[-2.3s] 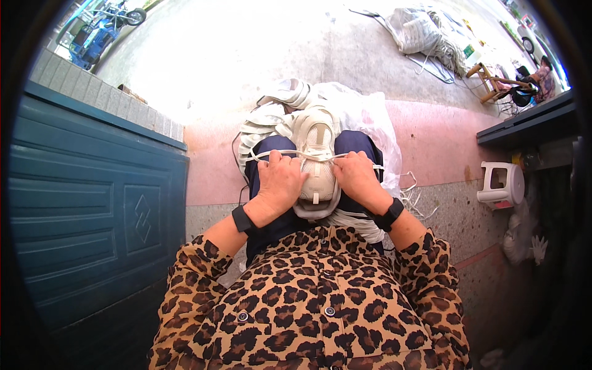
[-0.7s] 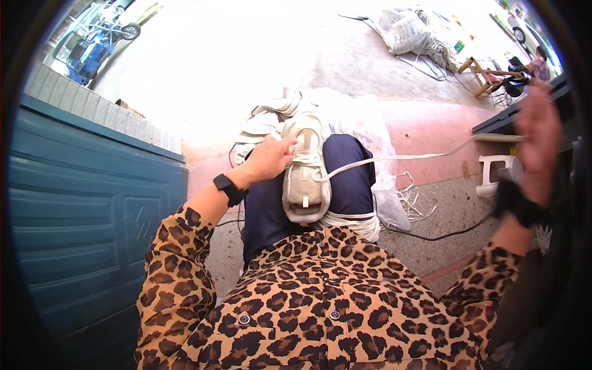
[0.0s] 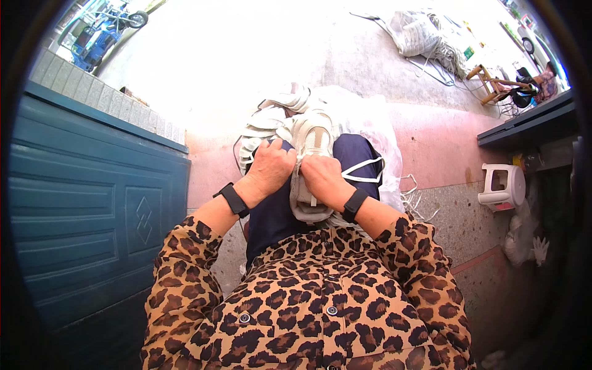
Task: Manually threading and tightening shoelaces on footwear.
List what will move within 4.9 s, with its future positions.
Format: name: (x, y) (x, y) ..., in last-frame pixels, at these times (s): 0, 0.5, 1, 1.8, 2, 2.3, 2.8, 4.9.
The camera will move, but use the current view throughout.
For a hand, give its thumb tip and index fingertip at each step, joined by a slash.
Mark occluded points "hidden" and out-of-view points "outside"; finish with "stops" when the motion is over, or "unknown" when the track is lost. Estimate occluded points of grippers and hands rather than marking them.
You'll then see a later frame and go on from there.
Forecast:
white shoelace: (307, 157) (328, 159) (321, 162) (316, 167) (312, 166) (315, 164) (316, 164) (323, 167)
left hand: (287, 162)/(287, 162) (307, 153)/(305, 144) (160, 77)/(152, 90) (297, 170)/(297, 176) (293, 175)/(294, 179) (289, 170)/(288, 171) (299, 172)/(292, 169) (298, 177)/(300, 174)

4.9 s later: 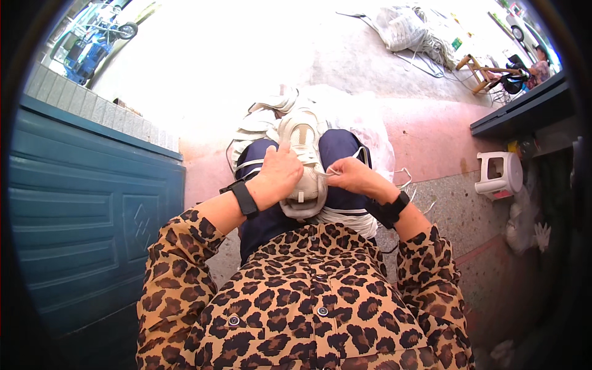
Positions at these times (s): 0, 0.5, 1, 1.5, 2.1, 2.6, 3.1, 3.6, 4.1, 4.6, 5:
white shoelace: (310, 163) (302, 163) (305, 163) (305, 166) (304, 165) (302, 164) (309, 161) (298, 165) (297, 166) (307, 161) (307, 161)
left hand: (286, 174)/(287, 171) (294, 141)/(295, 137) (290, 169)/(287, 170) (301, 173)/(300, 178) (303, 170)/(299, 171) (297, 170)/(294, 168) (305, 180)/(305, 171) (296, 196)/(303, 186) (285, 177)/(293, 164) (293, 168)/(305, 148) (288, 171)/(303, 151)
right hand: (329, 176)/(334, 177) (322, 196)/(333, 199) (345, 167)/(357, 174) (317, 174)/(318, 159) (309, 172)/(305, 159) (308, 174)/(304, 161) (327, 161)/(325, 162) (312, 168)/(313, 169) (311, 179)/(304, 166) (311, 181)/(304, 176) (313, 182)/(306, 176)

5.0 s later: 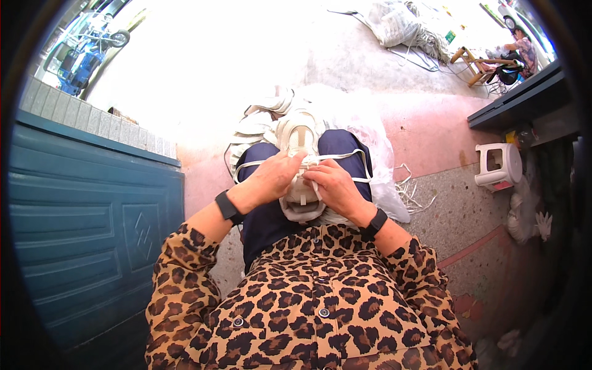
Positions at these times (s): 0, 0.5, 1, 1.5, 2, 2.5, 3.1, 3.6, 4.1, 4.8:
white shoelace: (307, 162) (308, 162) (301, 165) stops
left hand: (288, 173)/(303, 153) (293, 173)/(309, 152) (265, 175)/(270, 171) (116, 199)/(118, 196) (277, 164)/(271, 159) (302, 150)/(294, 157) (286, 160)/(275, 168) (208, 118)/(213, 119) (147, 130)/(150, 124) (275, 179)/(277, 179)
right hand: (314, 183)/(307, 177) (314, 184)/(312, 177) (319, 195)/(313, 183) (465, 209)/(462, 205) (336, 160)/(337, 165) (325, 173)/(334, 178) (345, 185)/(352, 185) (396, 176)/(394, 178) (338, 186)/(337, 186) (330, 175)/(328, 173)

